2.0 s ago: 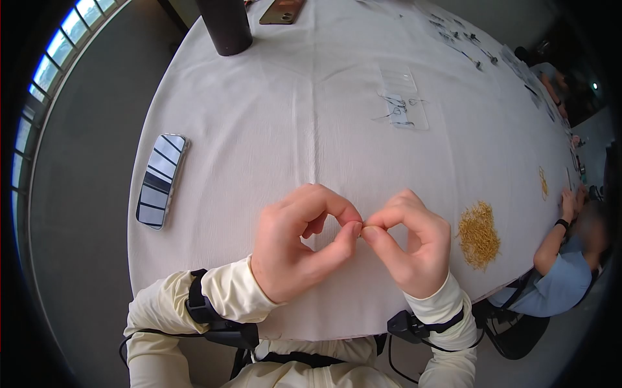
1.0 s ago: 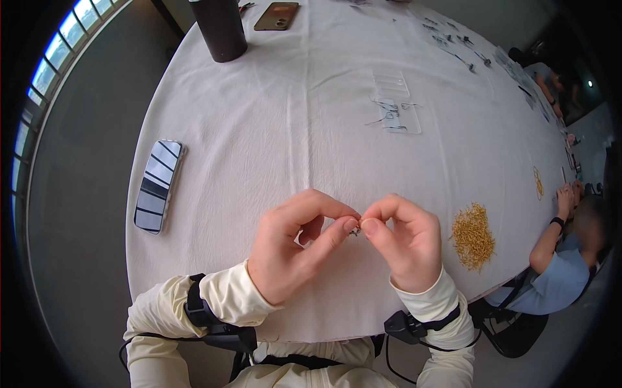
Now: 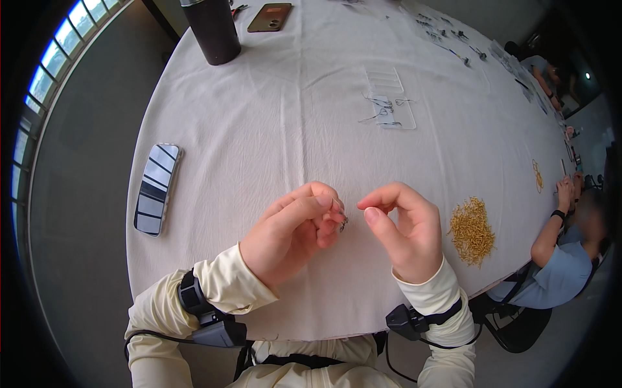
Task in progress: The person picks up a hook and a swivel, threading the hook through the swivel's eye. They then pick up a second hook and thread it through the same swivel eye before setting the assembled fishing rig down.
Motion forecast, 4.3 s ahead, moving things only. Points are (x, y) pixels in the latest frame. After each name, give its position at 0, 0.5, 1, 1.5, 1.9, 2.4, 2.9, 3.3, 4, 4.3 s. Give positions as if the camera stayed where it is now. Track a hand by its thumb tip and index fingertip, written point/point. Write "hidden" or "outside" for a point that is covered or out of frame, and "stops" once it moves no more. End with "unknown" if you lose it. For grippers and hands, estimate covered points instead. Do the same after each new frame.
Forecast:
black fishing hook: (343, 224) (343, 220) (348, 222) (347, 221) (350, 222) (356, 220) (358, 228) (356, 232) (344, 207) (350, 209)
small brass fishing swivel: hidden hidden hidden hidden hidden (348, 215) (350, 226) (352, 235) hidden hidden
left hand: (324, 196)/(333, 205) (316, 192)/(324, 203) (320, 195)/(326, 212) (319, 194)/(325, 210) (320, 197)/(327, 210) (326, 200)/(332, 206) (343, 228)/(343, 224) (342, 231)/(341, 227) (327, 211)/(323, 208) (336, 209)/(331, 204)
right hand: (367, 212)/(366, 207) (354, 227)/(360, 213) (359, 221)/(359, 217) (364, 228)/(371, 217) (358, 227)/(366, 221) (368, 223)/(371, 222) (364, 229)/(363, 228) (363, 232)/(358, 231) (347, 237)/(351, 234) (359, 235)/(364, 230)

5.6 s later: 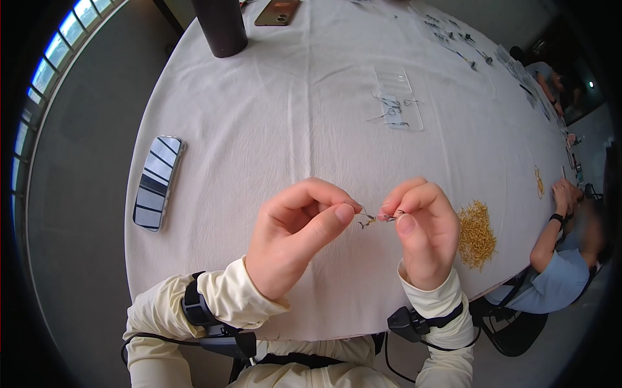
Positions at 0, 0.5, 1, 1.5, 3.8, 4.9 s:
black fishing hook: (397, 215) (398, 209) (404, 208) (407, 204) (401, 202) (397, 215)
small brass fishing swivel: (366, 219) (371, 215) (364, 212) (369, 214) (378, 204) (374, 218)
left hand: (345, 212)/(349, 211) (349, 213)/(352, 215) (346, 203)/(350, 211) (352, 208)/(353, 212) (358, 188)/(351, 197) (359, 205)/(354, 209)
right hand: (396, 219)/(399, 210) (407, 208)/(407, 201) (410, 212)/(416, 203) (412, 209)/(418, 200) (412, 202)/(402, 196) (402, 218)/(400, 210)

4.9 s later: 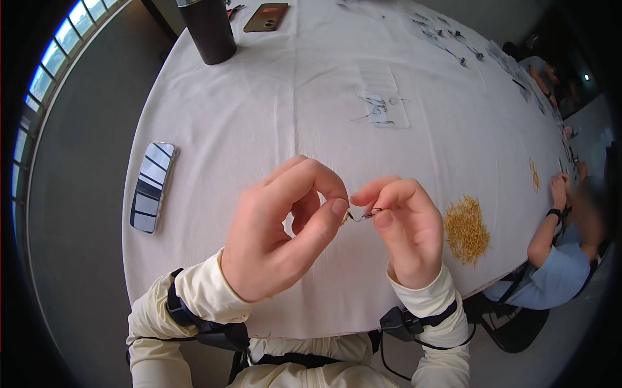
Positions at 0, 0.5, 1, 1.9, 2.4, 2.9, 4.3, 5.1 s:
black fishing hook: (373, 212) (359, 227) (371, 224) (377, 224) (376, 222) (376, 222) (355, 221) (371, 211)
small brass fishing swivel: (349, 215) (348, 224) (364, 228) (371, 231) (370, 229) (372, 229) (350, 226) (357, 220)
left hand: (333, 203)/(330, 208) (337, 204)/(331, 211) (328, 202)/(325, 197) (342, 227)/(350, 217) (345, 228)/(350, 218) (345, 229)/(349, 216) (345, 211)/(336, 215) (346, 213)/(341, 215)
right hand: (378, 215)/(377, 208) (368, 223)/(359, 219) (377, 222)/(372, 219) (386, 221)/(375, 221) (386, 219)/(373, 219) (386, 220)/(374, 218) (359, 224)/(359, 217) (376, 211)/(371, 208)

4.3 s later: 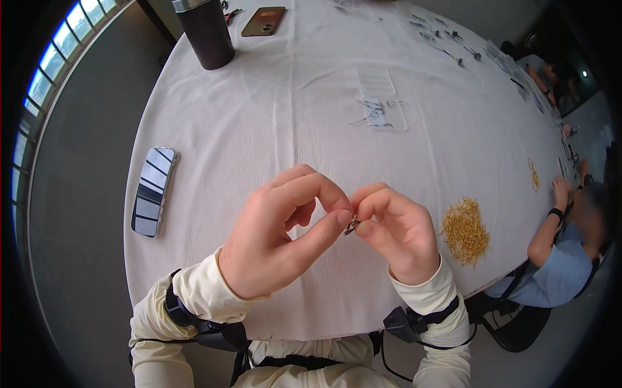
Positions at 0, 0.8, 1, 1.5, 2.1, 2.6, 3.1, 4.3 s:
black fishing hook: (354, 226) (369, 216) (371, 212) (367, 210) (363, 213) (357, 216) (358, 213) (355, 228)
left hand: (343, 217)/(335, 220) (344, 219)/(340, 220) (346, 215)/(344, 219) (347, 217)/(345, 220) (338, 215)/(332, 218) (341, 213)/(339, 222) (345, 222)/(341, 222) (337, 232)/(334, 229)
right hand: (358, 229)/(357, 222) (374, 216)/(369, 212) (376, 212)/(371, 208) (371, 210)/(368, 205) (366, 216)/(367, 208) (361, 219)/(369, 214) (363, 221)/(369, 216) (360, 227)/(365, 218)

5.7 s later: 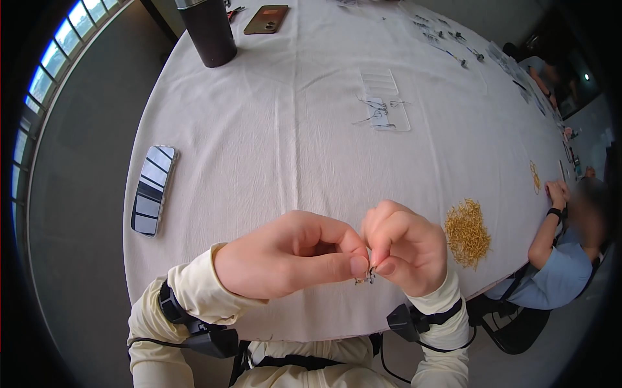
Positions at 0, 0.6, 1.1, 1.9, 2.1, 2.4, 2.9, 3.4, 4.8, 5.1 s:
black fishing hook: (372, 273) (366, 244) (363, 235) (359, 230) (359, 217) (356, 216) (361, 216) (362, 223) stops
small brass fishing swivel: (363, 279) (360, 245) hidden hidden hidden hidden hidden hidden (354, 228) (353, 232)
left hand: (363, 265)/(367, 273) (353, 237)/(348, 243) (349, 236)/(341, 236) (343, 240)/(341, 235) (340, 231)/(334, 229) (344, 229)/(338, 226) (347, 211)/(349, 220) (349, 218)/(347, 227) (344, 217)/(335, 223) (346, 221)/(334, 226)
right hand: (366, 269)/(375, 260) (370, 241)/(381, 239) (368, 234)/(379, 231) (363, 230)/(370, 226) (365, 224)/(369, 219) (361, 220)/(363, 218) (369, 217)/(367, 214) (366, 224)/(370, 219) (362, 226)/(372, 223) (361, 225)/(371, 223)

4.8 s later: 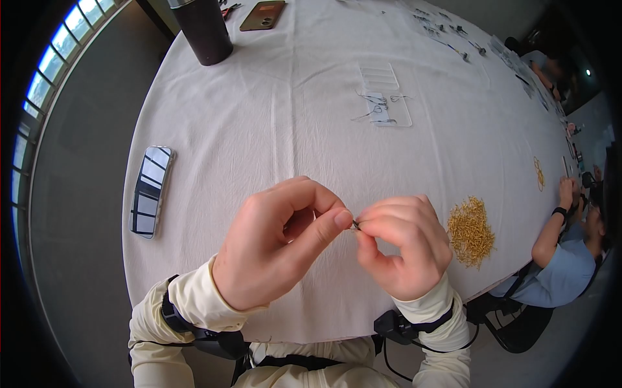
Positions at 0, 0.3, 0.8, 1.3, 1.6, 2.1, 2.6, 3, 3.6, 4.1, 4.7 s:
black fishing hook: (357, 224) (355, 226) (359, 216) (355, 229) (354, 227) (366, 256) (373, 245) (374, 224) (383, 210) (384, 208) (386, 204)
small brass fishing swivel: (352, 229) (350, 234) (349, 235) (348, 236) (348, 231) (360, 259) (362, 264) (352, 237) (363, 223) (364, 225) (361, 230)
left hand: (340, 218)/(332, 224) (342, 222)/(330, 227) (340, 230)/(340, 226) (335, 235)/(329, 229) (332, 230)/(327, 229) (351, 244)/(354, 247) (363, 249)/(365, 256) (355, 220)/(360, 228) (353, 233)/(352, 225) (352, 236)/(355, 231) (350, 244)/(352, 224)
right hand: (360, 227)/(371, 224) (359, 225)/(369, 225) (355, 232)/(369, 224) (363, 228)/(373, 216) (360, 229)/(367, 224) (368, 238)/(370, 224) (369, 243)/(373, 236) (382, 218)/(387, 215) (391, 209)/(396, 208) unknown

